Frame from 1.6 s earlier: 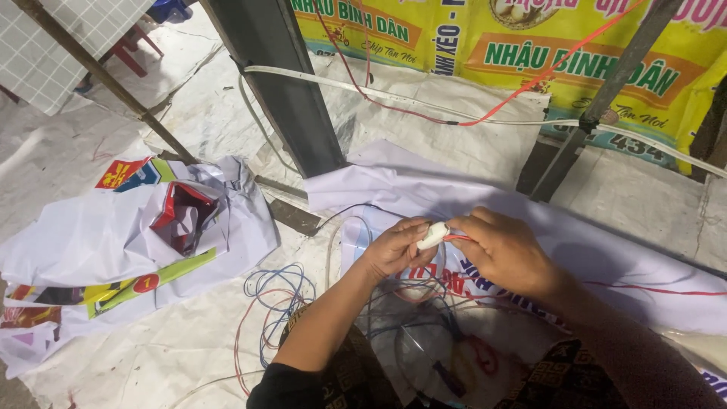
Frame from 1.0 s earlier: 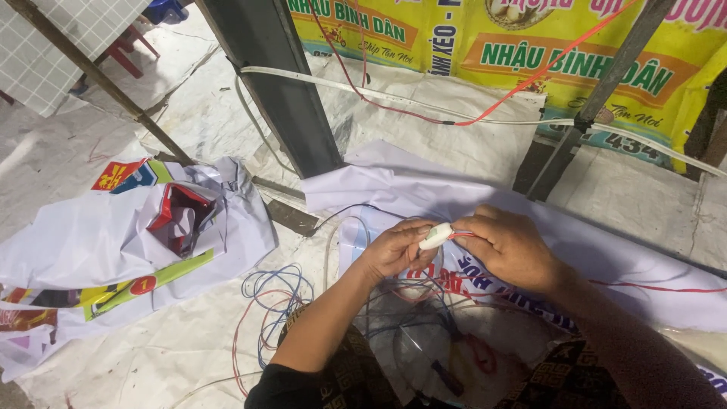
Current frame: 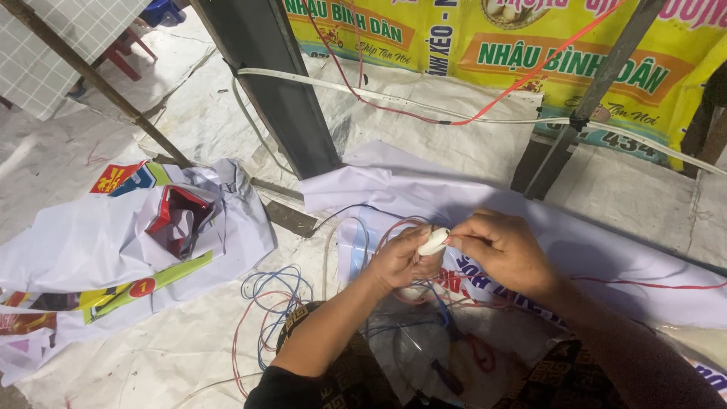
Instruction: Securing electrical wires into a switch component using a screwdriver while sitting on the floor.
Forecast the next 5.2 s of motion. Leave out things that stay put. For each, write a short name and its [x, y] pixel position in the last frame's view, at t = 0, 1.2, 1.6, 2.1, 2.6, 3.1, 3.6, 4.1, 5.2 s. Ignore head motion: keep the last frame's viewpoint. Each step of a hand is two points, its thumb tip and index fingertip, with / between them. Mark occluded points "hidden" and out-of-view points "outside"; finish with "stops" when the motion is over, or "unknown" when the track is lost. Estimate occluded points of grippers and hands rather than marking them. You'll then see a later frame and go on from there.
white inline switch: [433, 242] [434, 241] [439, 240] [439, 242] [447, 244] [450, 250] [446, 251] [439, 254] [439, 267]
red electrical wire: [453, 235] [453, 235] [454, 231] [456, 232] [464, 231] [465, 237] [463, 242] [458, 248] [460, 261]
left hand: [425, 231]/[439, 242] [424, 230]/[435, 245] [427, 229]/[435, 243] [429, 232]/[446, 236] [436, 240]/[454, 228] [440, 248]/[456, 238] [444, 251]/[457, 247] [446, 261]/[453, 253] [449, 271]/[448, 264]
right hand: [458, 241]/[452, 239] [458, 240]/[453, 232] [457, 234]/[459, 231] [461, 235]/[454, 230] [467, 233]/[466, 237] [470, 237]/[474, 241] [471, 241]/[469, 248] [466, 248]/[461, 253] [465, 261]/[469, 274]

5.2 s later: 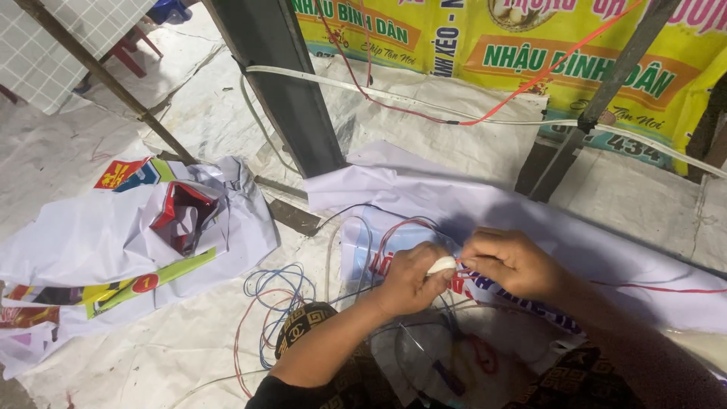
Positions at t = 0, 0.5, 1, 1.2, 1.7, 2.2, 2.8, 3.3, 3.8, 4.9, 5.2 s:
white inline switch: [442, 266] [441, 268] [436, 270] [439, 270] [444, 273] [443, 271] [441, 265] [433, 267] [433, 266] [306, 232] [301, 241]
blue and orange screwdriver: [436, 364] [436, 364] [436, 364] [436, 364] [436, 364] [436, 364] [436, 364] [436, 364] [436, 364] [436, 364] [438, 402]
red electrical wire: [462, 260] [466, 259] [459, 264] [459, 262] [468, 271] [462, 262] [467, 260] [460, 259] [455, 257] [329, 196] [322, 191]
left hand: [452, 270]/[451, 263] [449, 272]/[450, 257] [445, 276]/[440, 261] [446, 276]/[437, 261] [448, 283]/[438, 272] [448, 280]/[440, 269] [435, 273]/[449, 258] [433, 276]/[443, 264] [433, 274]/[441, 265] [301, 229]/[306, 228] [300, 238]/[301, 233]
right hand: [467, 261]/[471, 273] [468, 269]/[448, 251] [466, 264]/[464, 274] [465, 263]/[451, 258] [451, 284]/[443, 270] [453, 273]/[445, 262] [454, 271]/[439, 258] [464, 265]/[452, 259] [454, 258]/[454, 264] [457, 365]/[464, 367] [457, 382]/[458, 371]

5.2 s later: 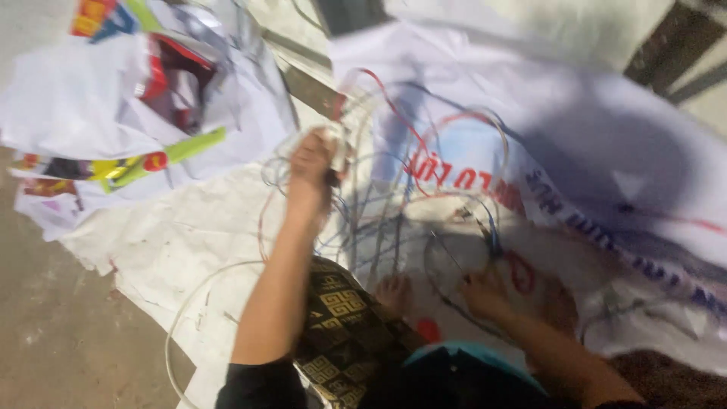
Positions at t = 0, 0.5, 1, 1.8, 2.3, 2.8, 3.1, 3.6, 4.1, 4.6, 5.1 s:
white inline switch: [335, 145] [379, 144] [403, 114] [395, 129] [399, 133] [404, 132] [404, 132] [406, 127] [415, 129] stops
blue and orange screwdriver: [463, 309] [472, 255] [679, 182] [608, 337] [597, 321] [575, 327] [573, 324] [551, 290] [573, 344] [584, 246] [576, 240]
red electrical wire: [368, 74] [404, 94] [419, 71] [407, 74] [411, 78] [417, 78] [412, 77] [415, 78] [428, 82] stops
left hand: [335, 142]/[336, 134] [383, 151]/[388, 136] [407, 129]/[409, 101] [403, 140]/[401, 110] [408, 143]/[404, 116] [411, 141]/[408, 114] [409, 139]/[406, 116] [412, 133]/[405, 111] [420, 136]/[416, 112] stops
right hand: [483, 289]/[486, 279] [487, 282]/[474, 271] [714, 200]/[723, 160] [651, 289]/[666, 263] [645, 279]/[656, 258] [607, 293]/[615, 274] [601, 280]/[606, 264] [578, 287]/[595, 264] [576, 290]/[585, 278] [623, 224]/[630, 208] [599, 246]/[613, 217]

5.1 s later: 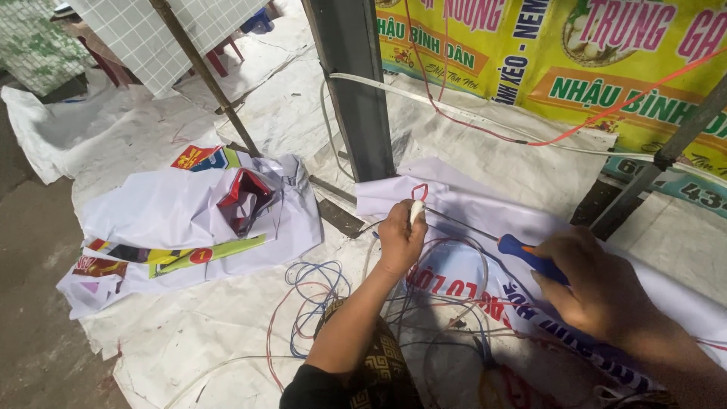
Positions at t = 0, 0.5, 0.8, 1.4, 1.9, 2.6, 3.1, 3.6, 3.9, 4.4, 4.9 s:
white inline switch: [417, 212] [423, 213] [424, 213] [423, 215] [431, 221] [461, 234] [450, 250] [450, 251] [458, 255] [452, 261] [457, 262]
blue and orange screwdriver: [504, 243] [508, 249] [507, 249] [507, 257] [514, 255] [535, 215] [493, 221] [483, 223] [471, 237] [474, 245] [476, 241]
red electrical wire: [423, 186] [427, 186] [431, 186] [430, 189] [440, 195] [490, 226] [481, 245] [471, 249] hidden hidden hidden
left hand: [419, 217]/[416, 204] [424, 217]/[420, 205] [425, 218]/[422, 205] [425, 219]/[421, 206] [431, 224]/[428, 215] [460, 241]/[469, 228] [459, 267]/[461, 236] [449, 255]/[458, 243] [452, 258]/[464, 247] [447, 251]/[467, 246] [453, 251]/[468, 252]
right hand: [540, 284]/[538, 256] [540, 266]/[537, 262] [532, 288]/[536, 245] [526, 287]/[532, 268] [540, 267]/[534, 266] [517, 263]/[521, 238] [482, 256]/[484, 240] [479, 258]/[479, 244] [473, 267]/[473, 248] [473, 266]/[477, 254] [476, 271]/[483, 259]

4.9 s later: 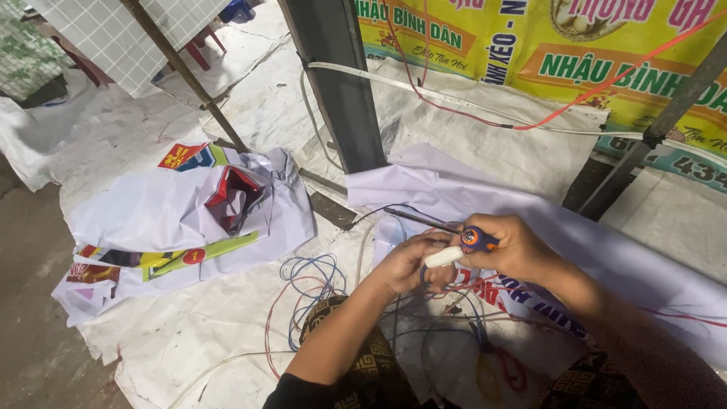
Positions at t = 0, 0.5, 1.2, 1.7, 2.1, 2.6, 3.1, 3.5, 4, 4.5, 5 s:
white inline switch: [443, 257] [446, 256] [449, 261] [452, 268] [445, 245] [451, 253] [458, 259] [471, 259] [469, 260] [473, 256] [463, 266]
blue and orange screwdriver: [461, 235] [468, 225] [474, 226] [475, 240] [505, 209] [490, 233] [513, 245] [534, 232] [527, 230] [523, 223] [511, 253]
red electrical wire: hidden [436, 230] [435, 229] [439, 226] [461, 215] [452, 205] [457, 210] [468, 207] [470, 213] [475, 208] [465, 214]
left hand: [439, 246]/[454, 246] [434, 238]/[445, 267] [442, 248]/[439, 279] [439, 252]/[447, 274] [442, 250]/[449, 238] [458, 262]/[456, 242] [461, 269]/[450, 255] [463, 272]/[452, 258] [462, 275]/[456, 259] [482, 273]/[472, 250] [472, 276]/[469, 262]
right hand: [462, 266]/[469, 253] [460, 261]/[467, 247] [466, 265]/[465, 246] [470, 274]/[473, 258] [485, 245]/[496, 230] [466, 263]/[481, 252] [470, 267]/[493, 263] [481, 264]/[505, 261] [479, 264]/[500, 261] [479, 258]/[498, 252] [475, 271]/[494, 266]

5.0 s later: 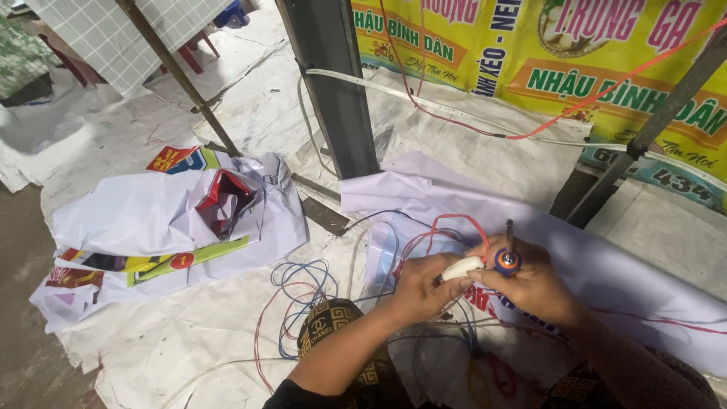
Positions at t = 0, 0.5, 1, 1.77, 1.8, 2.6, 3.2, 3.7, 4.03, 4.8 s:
white inline switch: [461, 268] [457, 252] [397, 210] [405, 213] [406, 213] [408, 221] [412, 223] [405, 220] [367, 203] [415, 251]
blue and orange screwdriver: [508, 256] [493, 234] [497, 240] [494, 252] [494, 252] [491, 263] [495, 259] [483, 249] [473, 292] [422, 365]
red electrical wire: [463, 217] [462, 208] [396, 180] [404, 181] [404, 181] [406, 187] [405, 188] [392, 187] [357, 179] [440, 227]
left hand: [470, 277]/[467, 264] [462, 263]/[466, 242] [402, 217]/[400, 202] [412, 224]/[408, 201] [412, 224]/[409, 201] [413, 230]/[410, 207] [416, 232]/[413, 212] [408, 225]/[400, 211] [370, 203]/[370, 198] [417, 239]/[425, 238]
right hand: [473, 273]/[491, 269] [478, 257]/[486, 241] [527, 281]/[525, 253] [523, 290]/[521, 263] [523, 289]/[520, 267] [513, 294]/[511, 278] [518, 280]/[515, 266] [498, 268]/[503, 254] [478, 314]/[474, 305] [452, 243]/[451, 228]

